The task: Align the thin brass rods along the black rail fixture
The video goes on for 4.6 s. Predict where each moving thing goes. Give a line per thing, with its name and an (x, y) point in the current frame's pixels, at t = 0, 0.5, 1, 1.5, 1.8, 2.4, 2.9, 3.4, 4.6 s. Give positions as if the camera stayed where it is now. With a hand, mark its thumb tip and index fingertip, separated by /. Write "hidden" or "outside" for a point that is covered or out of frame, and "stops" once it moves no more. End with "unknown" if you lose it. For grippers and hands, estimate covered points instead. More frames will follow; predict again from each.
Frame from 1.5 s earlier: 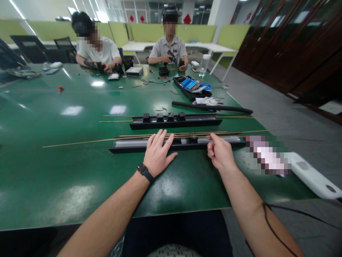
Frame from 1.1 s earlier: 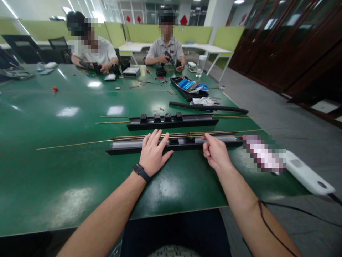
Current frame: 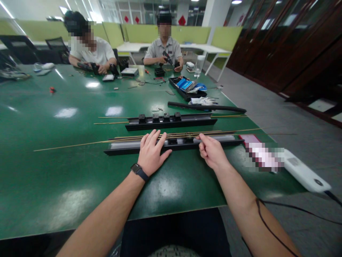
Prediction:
thin brass rod: (196, 136) (191, 136) (186, 136) (178, 137) (173, 137) (167, 137) stops
right hand: (200, 133)/(198, 138) (201, 132)/(200, 137) (205, 132)/(204, 136) (202, 132)/(201, 137) (204, 132)/(202, 137) (201, 133)/(199, 137) (203, 132)/(199, 137) (202, 132)/(197, 139) (198, 132)/(194, 143)

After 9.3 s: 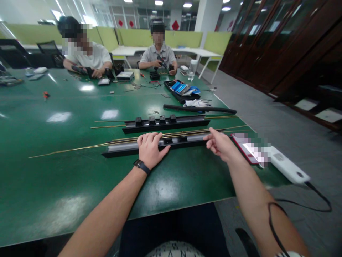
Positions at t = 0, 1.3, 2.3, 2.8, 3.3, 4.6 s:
thin brass rod: (160, 137) (158, 137) (153, 137) (146, 139) (141, 139) (129, 141)
right hand: (210, 128)/(205, 138) (196, 132)/(195, 136) stops

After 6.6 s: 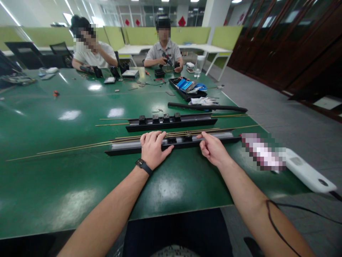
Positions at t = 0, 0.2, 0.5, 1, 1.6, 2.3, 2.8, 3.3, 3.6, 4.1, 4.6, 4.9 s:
right hand: (201, 131)/(199, 137) (201, 132)/(198, 137) (199, 132)/(196, 137) (200, 133)/(196, 138) (201, 132)/(198, 137) (205, 132)/(202, 137) (206, 132)/(203, 136) (208, 131)/(206, 135) (204, 132)/(202, 136) stops

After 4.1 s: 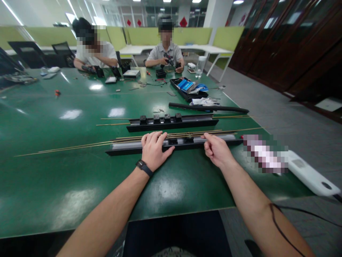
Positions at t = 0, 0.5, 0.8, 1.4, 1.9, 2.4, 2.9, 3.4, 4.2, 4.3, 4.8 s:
thin brass rod: (135, 139) (131, 140) (134, 139) (131, 140) (125, 141) (123, 141) stops

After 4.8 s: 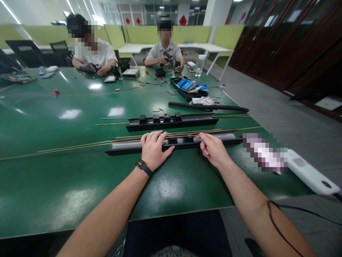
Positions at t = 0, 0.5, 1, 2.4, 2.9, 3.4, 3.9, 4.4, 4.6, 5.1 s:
thin brass rod: (121, 141) (122, 141) (125, 140) (132, 140) (134, 139) (134, 140) (134, 139) (133, 139) (135, 139) (137, 138)
right hand: (200, 132)/(197, 137) (202, 132)/(201, 136) (204, 132)/(203, 136) (208, 130)/(206, 135) (205, 131)/(204, 136) stops

